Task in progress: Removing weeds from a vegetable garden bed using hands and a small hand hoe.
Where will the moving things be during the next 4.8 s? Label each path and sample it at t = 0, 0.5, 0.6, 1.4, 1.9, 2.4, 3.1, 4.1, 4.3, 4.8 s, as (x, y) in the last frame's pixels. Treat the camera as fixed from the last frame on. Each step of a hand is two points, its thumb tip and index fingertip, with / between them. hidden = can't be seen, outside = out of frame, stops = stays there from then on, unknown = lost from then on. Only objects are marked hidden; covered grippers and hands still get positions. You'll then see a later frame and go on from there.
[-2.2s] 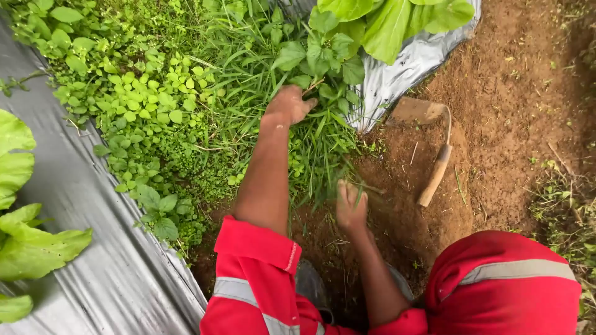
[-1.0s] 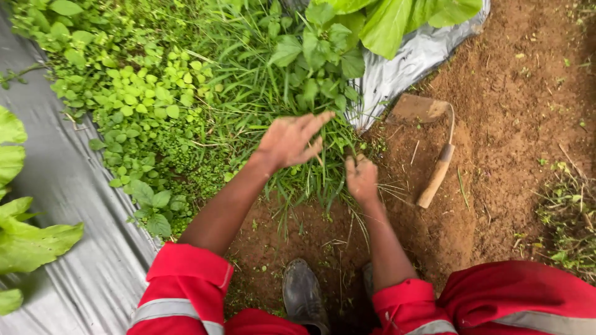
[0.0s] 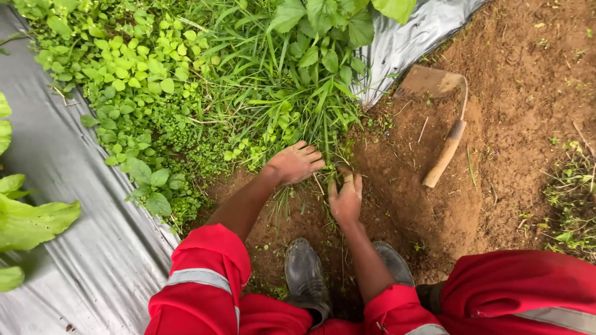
small hand hoe with wooden handle: (461, 121) (461, 121) (461, 121) (461, 121) (461, 121) (461, 121) (460, 119) (335, 203) (344, 202) (362, 195)
small green weed clump: hidden hidden hidden hidden (361, 161) (557, 175) (541, 202) stops
left hand: (312, 175)/(319, 164) (301, 195)/(309, 181) (290, 186)/(302, 179) (311, 164)/(327, 142) (302, 161)/(323, 145) (295, 152)/(309, 145) (331, 201)/(349, 183) (296, 189)/(311, 165) (292, 199)/(315, 178) (301, 205)/(311, 191)
right hand: (333, 184)/(338, 172) (337, 159)/(338, 148) (335, 163)/(332, 158) (325, 163)/(336, 153) (360, 149)/(361, 147) (342, 160)/(351, 162) (437, 138)/(453, 131) (320, 194)/(319, 202) (332, 194)/(329, 203) (346, 188)/(342, 196)

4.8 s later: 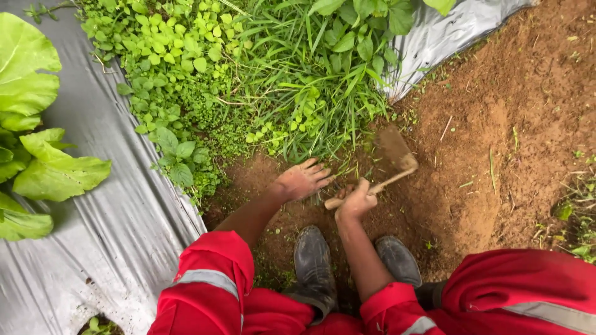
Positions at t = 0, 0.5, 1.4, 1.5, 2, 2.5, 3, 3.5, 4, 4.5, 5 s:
small hand hoe with wooden handle: (380, 186) (365, 182) (360, 192) (352, 196) (362, 163) (364, 151) (363, 160) (359, 143) (360, 152) (360, 155) (359, 144)
left hand: (317, 193)/(328, 180) (321, 170)/(322, 166) (310, 178)/(340, 174) (305, 173)/(338, 174) (307, 176)/(333, 169) (309, 177)/(331, 168) (311, 178)/(332, 168) (307, 180)/(329, 172) (314, 177)/(329, 171) (321, 176)/(329, 160) (321, 175)/(333, 159)
right hand: (364, 179)/(359, 187) (349, 178)/(346, 189) (344, 186)/(343, 194) (336, 193)/(334, 200) (344, 164)/(338, 173) (347, 155)/(344, 162) (347, 164)/(342, 173) (345, 150)/(341, 158) (347, 159)/(342, 167) (343, 165)/(343, 173) (339, 149)/(341, 158)

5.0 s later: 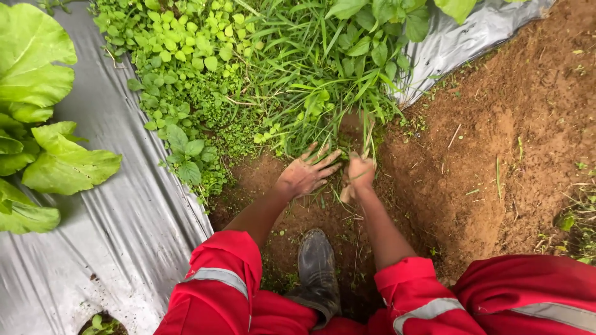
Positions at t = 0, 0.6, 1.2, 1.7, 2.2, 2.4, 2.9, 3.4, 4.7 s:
small hand hoe with wooden handle: (365, 151) (364, 147) (363, 152) (360, 137) (348, 145) (367, 167) (382, 146) (351, 180) (356, 133)
left hand: (328, 181)/(340, 165) (324, 186)/(337, 163) (330, 179)/(342, 157) (327, 186)/(333, 157) (324, 189)/(330, 162) (324, 187)/(331, 159) (321, 185)/(328, 161) (319, 186)/(330, 150) (325, 190)/(329, 159)
right hand: (346, 155)/(347, 164) (352, 156)/(350, 164) (348, 160)/(349, 170) (348, 144)/(346, 158) (336, 156)/(337, 164) (353, 179)/(351, 187) (361, 134)/(357, 147) (335, 188)/(334, 193) (341, 137)/(336, 144)

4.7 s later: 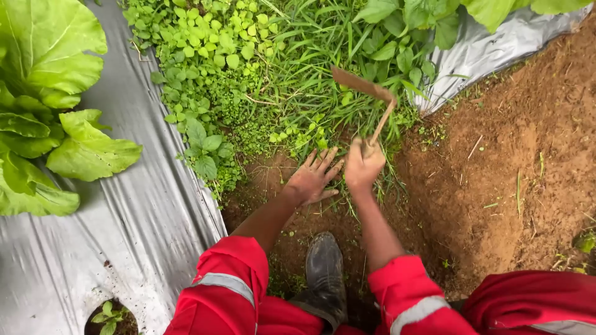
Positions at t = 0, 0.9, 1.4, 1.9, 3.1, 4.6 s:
small hand hoe with wooden handle: (374, 138) (350, 128) (354, 167) (355, 129) (327, 130) (337, 151)
left hand: (339, 193)/(344, 162) (334, 190)/(338, 159) (335, 189)/(339, 155) (334, 190)/(336, 157) (328, 197)/(335, 173) (338, 194)/(335, 172)
right hand: (358, 140)/(353, 147) (349, 128)/(341, 153) (356, 170)/(345, 188) (356, 131)/(348, 150) (325, 130)/(327, 153) (334, 155)/(340, 179)

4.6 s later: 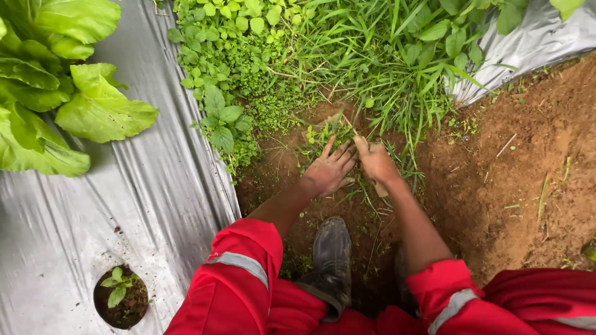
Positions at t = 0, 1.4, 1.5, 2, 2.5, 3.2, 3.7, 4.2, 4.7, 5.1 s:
small hand hoe with wooden handle: (359, 138) (344, 116) (340, 113) (335, 113) (335, 115) (336, 117) (341, 129) (362, 162) (374, 123) (377, 151)
left hand: (354, 182)/(352, 159) (365, 188)/(355, 168) (366, 186)/(353, 167) (366, 185)/(339, 154) (366, 182)/(339, 150) (363, 184)/(341, 149) (362, 185)/(339, 145) (354, 188)/(345, 148) (356, 187)/(349, 152) (356, 188)/(351, 153)
right hand: (355, 142)/(358, 168) (342, 119)/(344, 143) (339, 115)/(342, 138) (334, 115)/(336, 139) (329, 120)/(338, 141) (335, 122)/(336, 146) (333, 131)/(337, 155) (361, 163)/(356, 192) (374, 122)/(368, 143) (375, 153)/(369, 176)

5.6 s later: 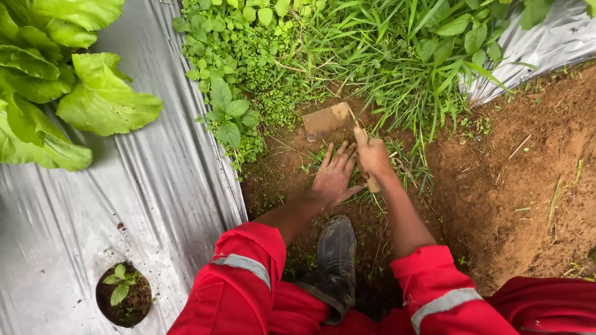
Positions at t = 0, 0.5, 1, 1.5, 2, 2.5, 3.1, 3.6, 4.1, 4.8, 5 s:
small hand hoe with wooden handle: (359, 129) (352, 126) (372, 155) (388, 125) (395, 154) (397, 169) (430, 175) (372, 200) (397, 194) (342, 194) (354, 186)
left hand: (362, 188)/(356, 156) (362, 187)/(356, 157) (357, 190)/(361, 158) (359, 190)/(364, 158) (359, 189)/(364, 156) (357, 192)/(368, 159) (349, 198)/(368, 175) (337, 198)/(375, 188) (338, 203)/(366, 188) (314, 200)/(338, 180) (320, 200)/(336, 178)
right hand: (359, 133)/(356, 158) (348, 129)/(352, 154) (373, 156)/(370, 185) (389, 124)/(383, 148) (393, 156)/(383, 178) (390, 170)/(383, 190) (424, 173)/(404, 185) (373, 198)/(348, 204) (401, 194)/(377, 203) (345, 197)/(328, 212) (355, 187)/(340, 201)

